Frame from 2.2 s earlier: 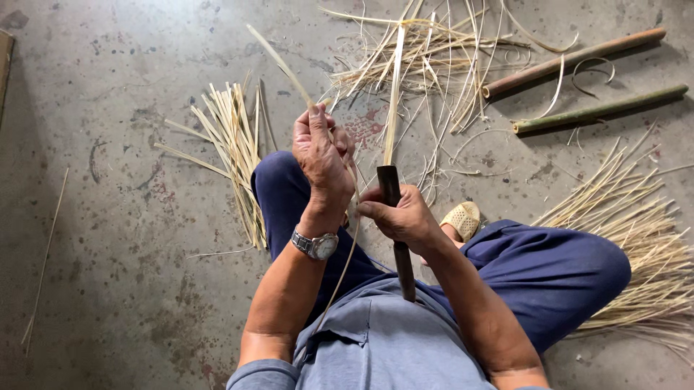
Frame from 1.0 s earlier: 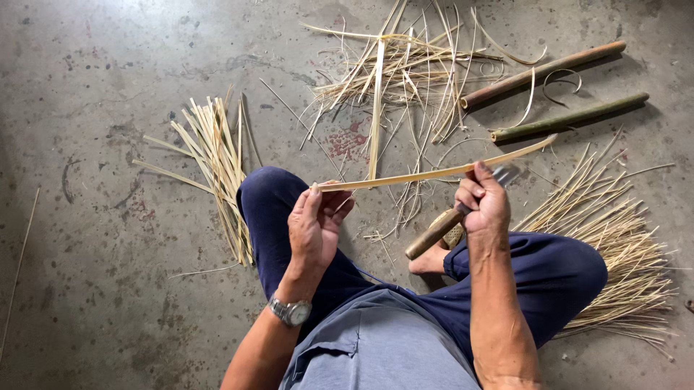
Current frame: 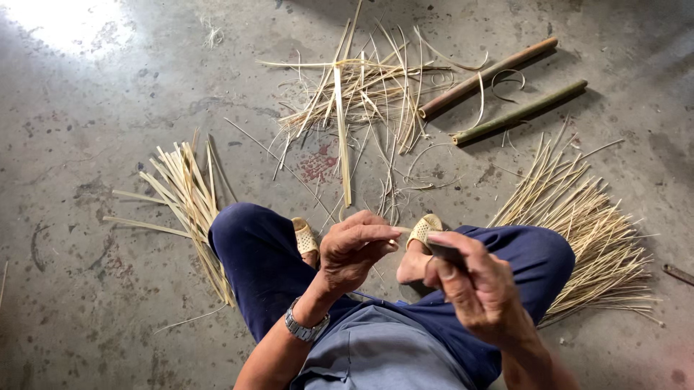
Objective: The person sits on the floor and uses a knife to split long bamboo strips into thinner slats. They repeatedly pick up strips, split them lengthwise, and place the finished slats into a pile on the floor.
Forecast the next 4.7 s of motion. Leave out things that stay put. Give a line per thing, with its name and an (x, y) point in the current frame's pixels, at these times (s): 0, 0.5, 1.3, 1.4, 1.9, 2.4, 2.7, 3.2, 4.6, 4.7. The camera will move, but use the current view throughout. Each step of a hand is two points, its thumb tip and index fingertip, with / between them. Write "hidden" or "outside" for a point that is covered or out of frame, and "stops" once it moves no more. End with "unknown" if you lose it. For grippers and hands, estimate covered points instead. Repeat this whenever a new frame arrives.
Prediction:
wooden-handled knife: (451, 260) (444, 263) (517, 263) (519, 265) (524, 259) (554, 258) (555, 259) (536, 256) (386, 204) (372, 213)
long pale bamboo strip: (374, 230) (351, 229) (353, 208) (354, 207) (375, 220) (377, 216) (388, 234) (375, 228) hidden hidden
left hand: (395, 249)/(394, 233) (393, 251)/(387, 222) (261, 195)/(279, 177) (252, 195)/(272, 178) (260, 190)/(271, 180) (218, 188)/(234, 172) (225, 185)/(240, 176) (237, 180)/(248, 178) (275, 125)/(268, 110) (273, 127)/(266, 110)
right hand: (442, 263)/(434, 236) (413, 266)/(406, 247) (520, 223)/(516, 225) (520, 224)/(518, 226) (525, 219)/(522, 223) (549, 223)/(551, 227) (553, 222)/(555, 227) (527, 217)/(529, 222) (363, 173)/(372, 178) (345, 182)/(357, 186)

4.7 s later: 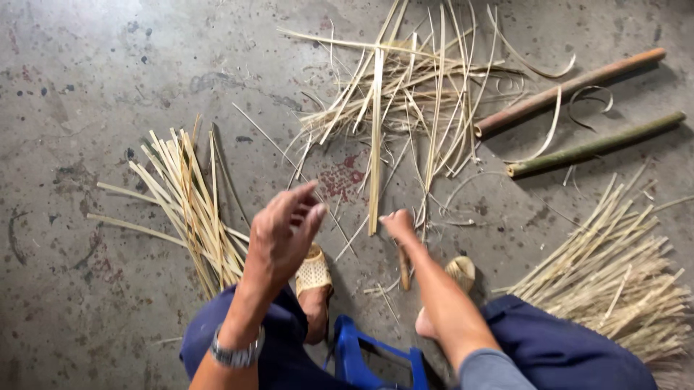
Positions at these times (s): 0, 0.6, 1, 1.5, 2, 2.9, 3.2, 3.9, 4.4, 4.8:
wooden-handled knife: (402, 255) (393, 264) (406, 266) outside outside outside outside (549, 358) outside outside
flat pale bamboo strip: (376, 139) (373, 151) (383, 164) (399, 235) (411, 287) (363, 281) (345, 261) (328, 285) (393, 361) outside
left hand: (322, 210)/(314, 183) (322, 221)/(314, 193) (339, 235)/(331, 207) (428, 320)/(452, 301) (447, 362)/(466, 352) (437, 354)/(439, 336) outside outside outside outside
right hand: (377, 212)/(389, 219) (372, 217)/(376, 223) (387, 235)/(385, 246) (455, 347)/(441, 345) outside outside outside (568, 309)/(555, 307) outside/(500, 376) outside

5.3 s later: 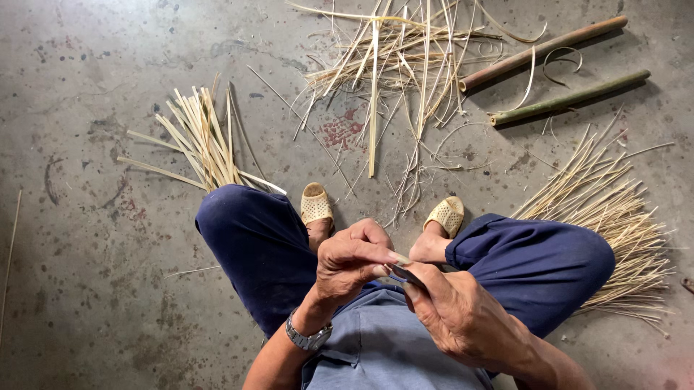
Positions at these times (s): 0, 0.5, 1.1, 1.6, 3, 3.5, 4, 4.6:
flat pale bamboo strip: (385, 257) (389, 259) (389, 258) (388, 257) (388, 259) (370, 243) (362, 241) (355, 240)
left hand: (388, 277)/(392, 259) (393, 281)/(396, 260) (390, 279)/(395, 259) (390, 277)/(396, 260) (402, 281)/(403, 261) stops
right hand: (409, 298)/(406, 270) (409, 299)/(403, 266) (406, 297)/(401, 265) (405, 297)/(402, 274) (409, 301)/(407, 275) (415, 297)/(410, 274) (413, 301)/(422, 291) (418, 307)/(422, 295)

